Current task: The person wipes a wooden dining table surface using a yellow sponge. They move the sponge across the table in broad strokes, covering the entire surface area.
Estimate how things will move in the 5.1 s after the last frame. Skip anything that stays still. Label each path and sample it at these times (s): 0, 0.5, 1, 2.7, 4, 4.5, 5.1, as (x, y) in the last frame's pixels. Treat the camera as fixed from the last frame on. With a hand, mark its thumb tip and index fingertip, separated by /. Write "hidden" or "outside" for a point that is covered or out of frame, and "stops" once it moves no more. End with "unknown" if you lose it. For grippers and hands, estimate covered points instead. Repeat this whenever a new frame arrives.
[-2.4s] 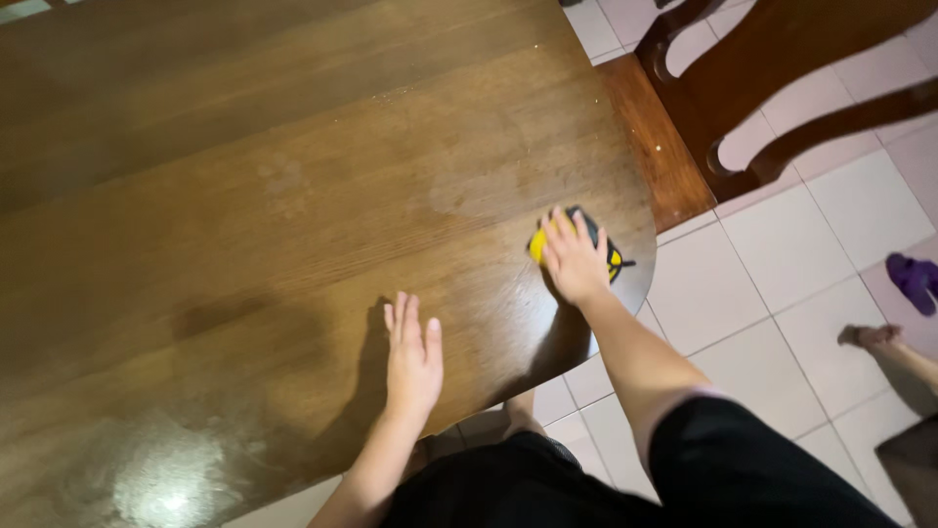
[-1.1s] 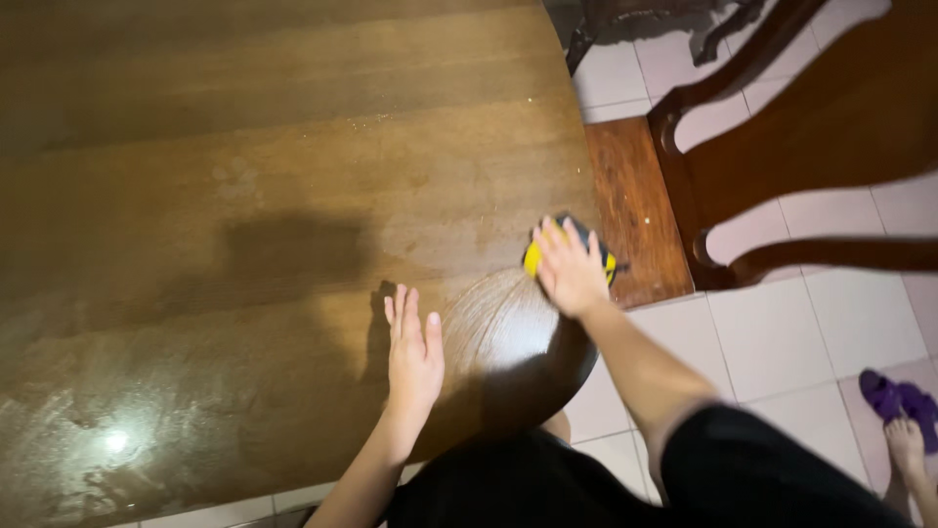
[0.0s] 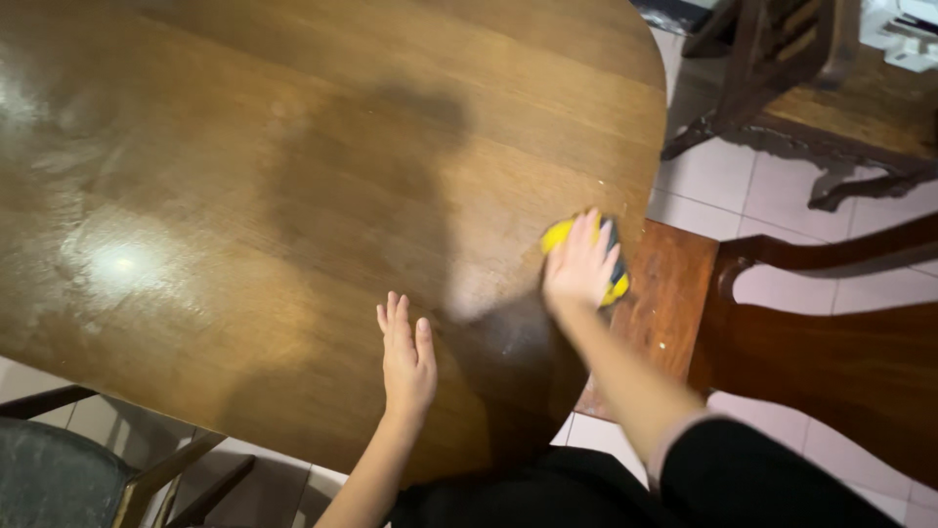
yellow and grey sponge cloth: (586, 257) (523, 252) (465, 313) (423, 185) outside outside outside
left hand: (424, 323)/(404, 297) (418, 323)/(396, 297) (403, 322)/(380, 298) (300, 239)/(261, 220) (329, 178)/(287, 146) (325, 172)/(283, 142) (316, 173)/(275, 142)
right hand: (548, 255)/(567, 218) (509, 267)/(503, 250) (434, 334)/(428, 304) (393, 169)/(404, 148) (229, 7)/outside outside outside

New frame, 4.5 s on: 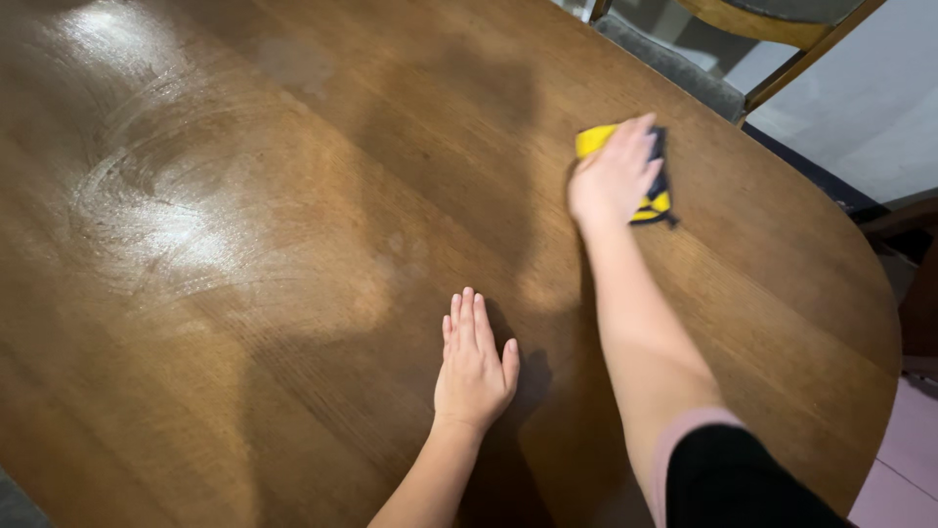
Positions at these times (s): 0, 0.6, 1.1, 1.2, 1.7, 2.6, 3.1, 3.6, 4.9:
yellow and grey sponge cloth: (626, 172) (485, 103) (823, 269) (796, 300) (745, 329) (639, 199) (730, 449) (708, 488) outside
left hand: (512, 343)/(476, 299) (503, 342)/(468, 297) (502, 345)/(472, 307) (501, 348)/(475, 310) (505, 364)/(486, 324) (505, 365)/(484, 325) (499, 364)/(482, 329) (616, 459)/(613, 415) outside
right hand: (592, 154)/(625, 118) (465, 104)/(461, 78) (794, 235)/(826, 212) (768, 274)/(796, 245) (710, 338)/(719, 293) (603, 197)/(604, 159) (686, 453)/(681, 416) (676, 505)/(683, 453) outside

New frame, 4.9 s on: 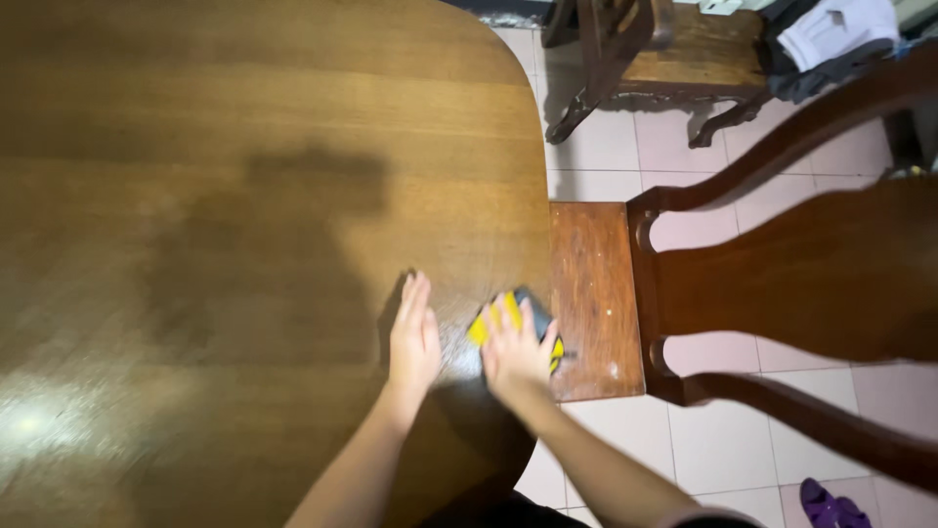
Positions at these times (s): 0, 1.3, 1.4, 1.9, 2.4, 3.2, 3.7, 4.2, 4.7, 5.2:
yellow and grey sponge cloth: (516, 327) (518, 294) (523, 279) (301, 437) (518, 273) (516, 282) (319, 410) (485, 385) (261, 417) (511, 314)
left hand: (426, 313)/(426, 285) (381, 408)/(362, 370) (374, 416)/(355, 379) (343, 426)/(320, 393) (381, 405)/(360, 373) (387, 410)/(364, 376) (342, 424)/(317, 392) (307, 447)/(283, 416) (256, 460)/(234, 422) (298, 455)/(284, 416)
right hand: (484, 349)/(485, 312) (490, 307)/(492, 278) (490, 280)/(497, 248) (297, 493)/(273, 472) (495, 284)/(497, 251) (496, 297)/(498, 261) (315, 434)/(299, 403) (451, 395)/(469, 355) (234, 457)/(221, 419) (482, 313)/(503, 286)

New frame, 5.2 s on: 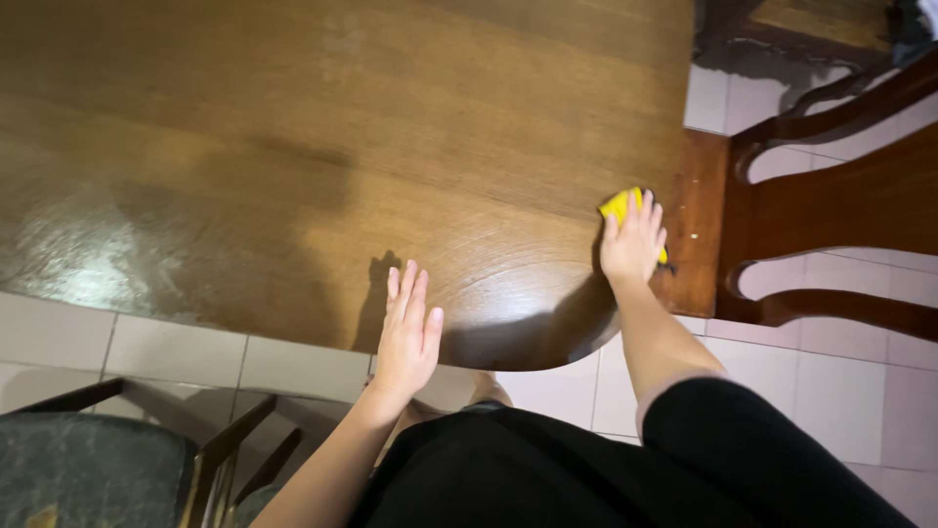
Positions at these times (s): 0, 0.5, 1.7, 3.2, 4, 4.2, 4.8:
yellow and grey sponge cloth: (633, 224) (503, 333) (338, 243) (464, 157) (403, 339) (403, 335) (89, 279)
left hand: (437, 311)/(422, 274) (387, 330)/(370, 295) (264, 324)/(248, 291) (261, 286)/(249, 250) (227, 292)/(211, 256) (218, 307)/(198, 271) (75, 357)/(40, 323)
right hand: (602, 218)/(629, 195) (465, 328)/(493, 299) (312, 259)/(317, 225) (429, 154)/(451, 118) (364, 364)/(374, 324) (362, 351)/(384, 308) (56, 321)/(22, 280)

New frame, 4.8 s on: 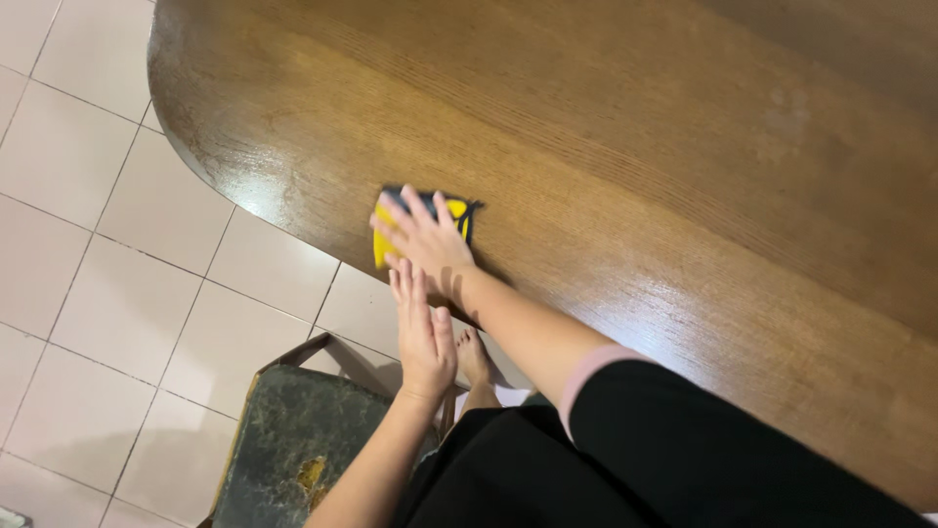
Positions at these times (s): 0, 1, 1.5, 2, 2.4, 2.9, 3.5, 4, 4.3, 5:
yellow and grey sponge cloth: (421, 227) (515, 292) (337, 233) (412, 252) (329, 95) (368, 234) (439, 2) (328, 260) (490, 283) (527, 326)
left hand: (442, 307)/(419, 268) (460, 284)/(444, 246) (342, 263)/(321, 220) (342, 248)/(323, 212) (324, 256)/(303, 223) (354, 219)/(334, 183) (329, 222)/(308, 191) (374, 224)/(359, 187) (432, 258)/(424, 217) (531, 316)/(531, 271)
right hand: (390, 260)/(373, 216) (473, 319)/(483, 276) (313, 275)/(290, 241) (387, 298)/(364, 269) (300, 128)/(286, 94) (366, 260)/(333, 242) (402, 22)/outside (328, 288)/(302, 257) (470, 313)/(477, 273) (482, 359)/(482, 322)

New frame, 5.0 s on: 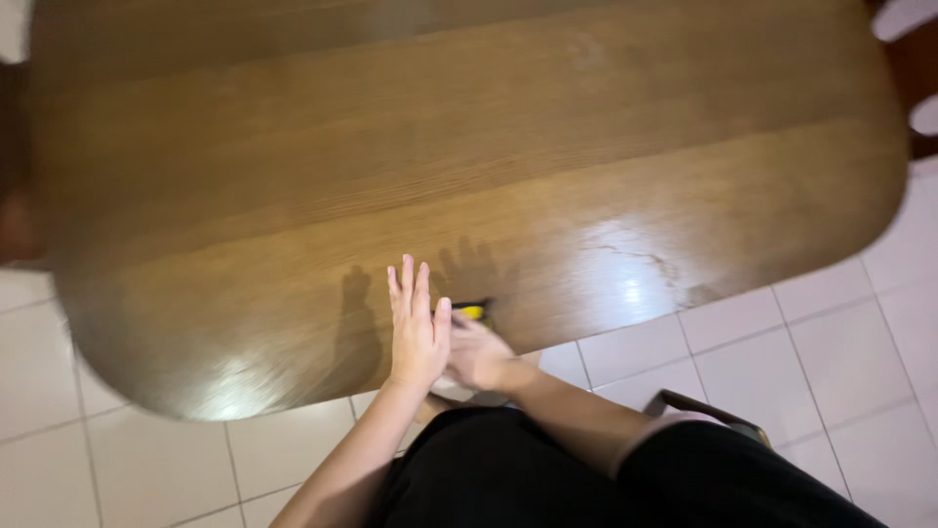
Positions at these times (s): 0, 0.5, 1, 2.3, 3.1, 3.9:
yellow and grey sponge cloth: (460, 317) (703, 243) (611, 321) (861, 232) (837, 247) (922, 216)
left hand: (446, 304)/(424, 269) (534, 303)/(516, 269) (608, 285)/(597, 250) (858, 241)/(834, 213) outside outside
right hand: (440, 369)/(421, 338) (659, 237)/(688, 210) (582, 343)/(582, 304) (851, 238)/(853, 220) (838, 259)/(820, 246) (930, 183)/(925, 187)

